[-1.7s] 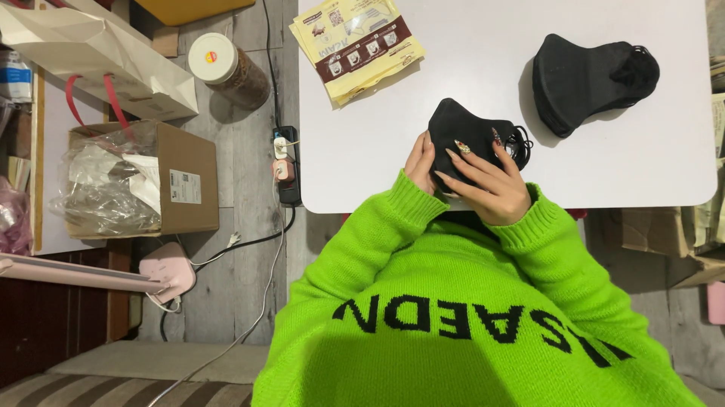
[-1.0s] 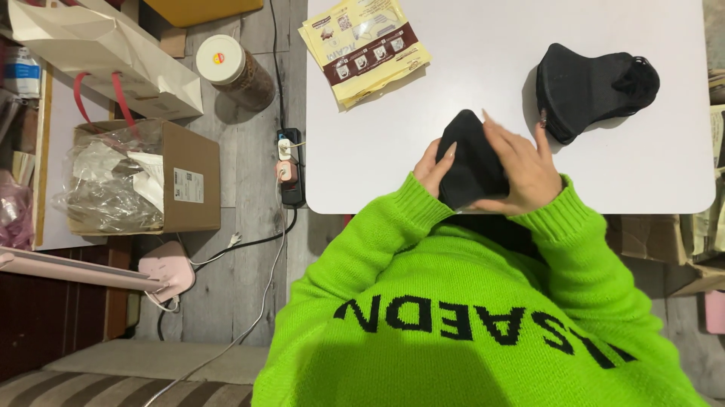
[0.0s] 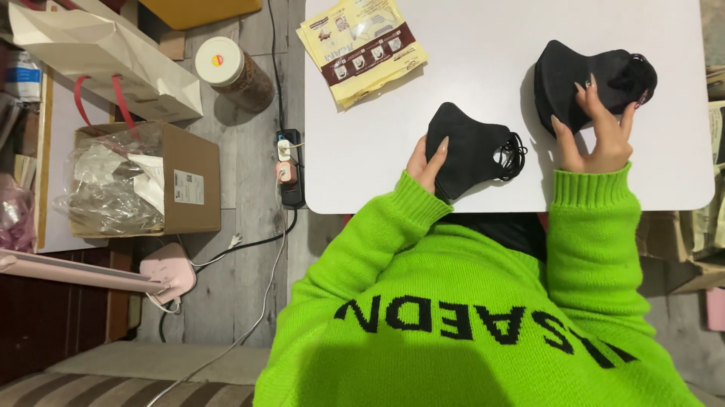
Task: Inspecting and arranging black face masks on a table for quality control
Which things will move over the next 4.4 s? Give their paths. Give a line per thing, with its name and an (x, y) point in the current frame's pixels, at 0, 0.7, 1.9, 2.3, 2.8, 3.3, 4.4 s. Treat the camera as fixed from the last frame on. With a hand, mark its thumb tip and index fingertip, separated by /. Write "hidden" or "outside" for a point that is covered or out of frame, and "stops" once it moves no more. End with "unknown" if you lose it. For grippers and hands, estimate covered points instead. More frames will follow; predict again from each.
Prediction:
black face mask: (587, 83) (592, 81) (471, 143) (470, 146) (472, 160) (471, 154) (474, 153)
black face mask: hidden hidden (585, 84) (585, 84) (585, 84) (585, 84) (623, 78)
left hand: (444, 143)/(444, 128) (446, 143)/(447, 129) (429, 140)/(438, 122) (442, 140)/(447, 123) (467, 153)/(460, 133) (442, 143)/(447, 131) (438, 144)/(446, 128)
right hand: (555, 118)/(590, 89) (572, 115)/(598, 91) (455, 190)/(442, 174) (453, 207)/(446, 179) (466, 202)/(494, 121) (558, 114)/(601, 86) (620, 112)/(627, 105)

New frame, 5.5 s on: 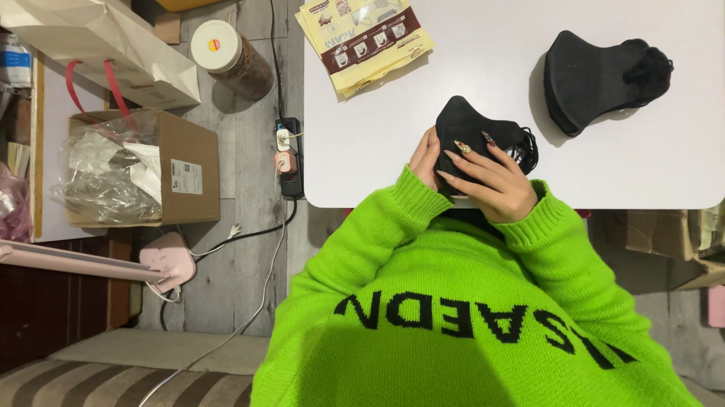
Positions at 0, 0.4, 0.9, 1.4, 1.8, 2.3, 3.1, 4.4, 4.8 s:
black face mask: (597, 77) (597, 77) (597, 77) (597, 77) (612, 71) (608, 81) (474, 142) (480, 149) (479, 149)
left hand: (441, 132)/(450, 114) (456, 144)/(455, 122) (466, 148)/(459, 126) (453, 140)/(455, 124) (454, 140)/(455, 124) (451, 138)/(450, 117) (453, 136)/(448, 113) (460, 148)/(458, 133) (458, 145)/(456, 128)
right hand: (461, 190)/(443, 180) (461, 205)/(475, 143) (482, 200)/(526, 98) (566, 110)/(592, 87) (600, 103)/(601, 88) (589, 137)/(587, 132) (452, 210)/(448, 177) (586, 115)/(602, 97) (563, 118)/(579, 103)

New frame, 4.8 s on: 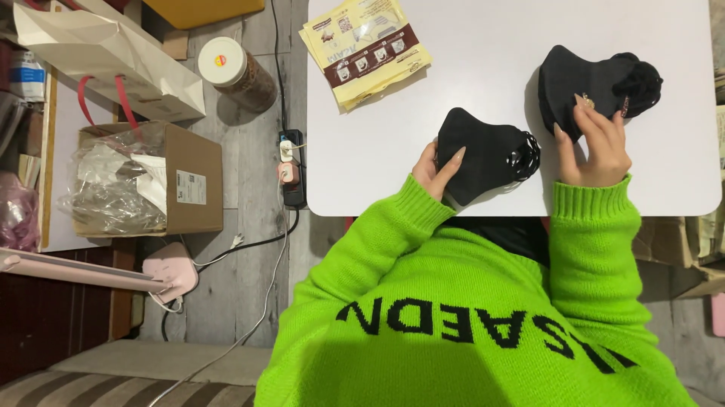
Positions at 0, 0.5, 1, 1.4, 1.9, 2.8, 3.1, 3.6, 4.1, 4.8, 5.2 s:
black face mask: (589, 88) (595, 86) (604, 95) (486, 144) (484, 144) (480, 154) (482, 154) (481, 155) (481, 154) hidden hidden
black face mask: hidden hidden hidden (590, 89) (590, 89) (590, 89) (590, 89) (602, 85) (621, 92) (490, 147) (484, 152)
left hand: (460, 152)/(457, 137) (461, 153)/(459, 136) (446, 145)/(451, 128) (453, 152)/(448, 132) (461, 154)/(452, 131) (452, 146)/(455, 125) (451, 146)/(455, 126) (452, 148)/(456, 127) (451, 147)/(456, 127) (443, 144)/(449, 127) (449, 147)/(455, 129)
right hand: (561, 126)/(576, 112) (575, 122)/(585, 111) (571, 152)/(562, 147) (474, 188)/(459, 180) (468, 194)/(463, 179) (553, 130)/(576, 105) (559, 125)/(574, 110) (587, 119)/(587, 108) (593, 137)/(598, 137) (475, 189)/(455, 183) (477, 198)/(455, 191)

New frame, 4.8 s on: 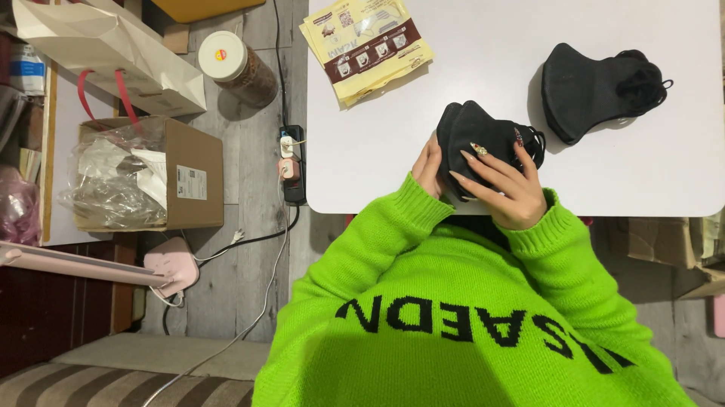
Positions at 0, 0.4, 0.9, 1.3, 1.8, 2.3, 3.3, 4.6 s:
black face mask: (489, 145) (484, 150) (483, 152) (482, 157) (483, 157) (482, 158) (482, 156) hidden
black face mask: (594, 88) (594, 88) (594, 88) (594, 88) (594, 88) (594, 88) (621, 93) (476, 143)
left hand: (443, 141)/(449, 124) (449, 144)/(455, 126) (450, 144)/(457, 129) (453, 149)/(459, 131) (453, 149)/(457, 131) (452, 149)/(458, 131) (452, 147)/(456, 128) (453, 177)/(452, 139)
right hand: (474, 187)/(454, 181) (476, 196)/(455, 189) (474, 196)/(456, 191) (553, 144)/(557, 127) (563, 132)/(586, 112) (566, 133)/(576, 126) (626, 134)/(634, 125) (469, 184)/(451, 169)

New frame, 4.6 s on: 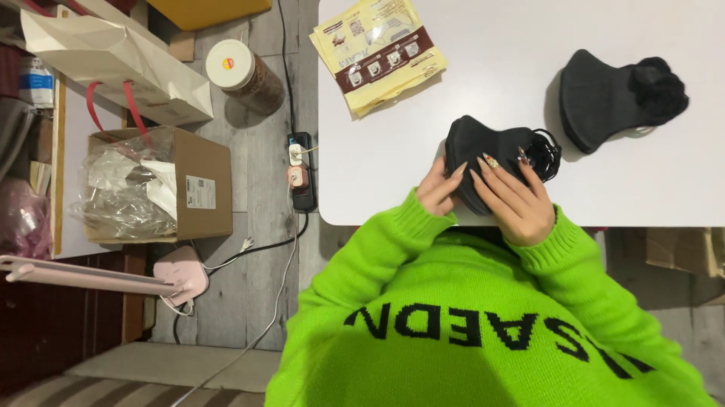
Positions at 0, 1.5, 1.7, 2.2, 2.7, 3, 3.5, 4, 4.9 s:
stack of black face masks: (492, 162) (508, 129) stops
black face mask: (495, 157) (510, 126) stops
clear jar with white lid: (244, 77) (232, 99) (227, 85) (230, 69) (222, 69) (224, 67) stops
left hand: (469, 188)/(466, 149) (246, 93)/(197, 96) (244, 82)/(197, 83) (251, 75)/(207, 67) (245, 60)/(194, 61) (251, 72)/(203, 65) (240, 51)/(182, 60) (226, 53)/(193, 70) (217, 47)/(193, 74)
right hand: (489, 199)/(469, 183) (510, 168)/(487, 149) (505, 171)/(486, 151) (503, 169)/(486, 150) (493, 164)/(480, 149) stops

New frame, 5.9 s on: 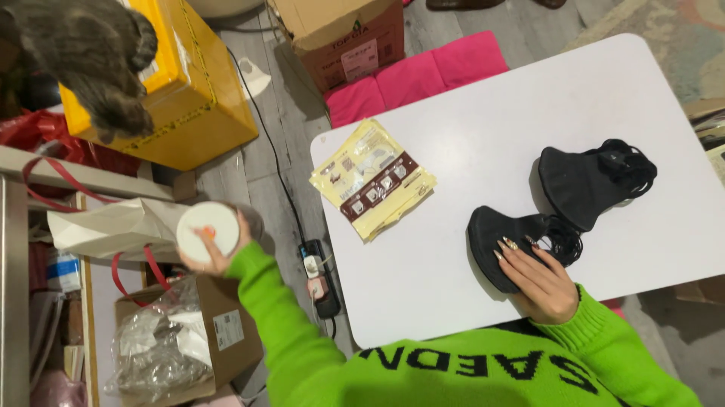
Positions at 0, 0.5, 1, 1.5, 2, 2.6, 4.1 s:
clear jar with white lid: (217, 231) (226, 240) (234, 234) (236, 236) (235, 237) (231, 235) (230, 234)
left hand: (226, 209)/(175, 244) (248, 223)/(200, 240) (218, 227)/(197, 251) (228, 228)/(190, 262) (232, 230)/(193, 260) (253, 222)/(185, 261) (257, 225)/(190, 246)

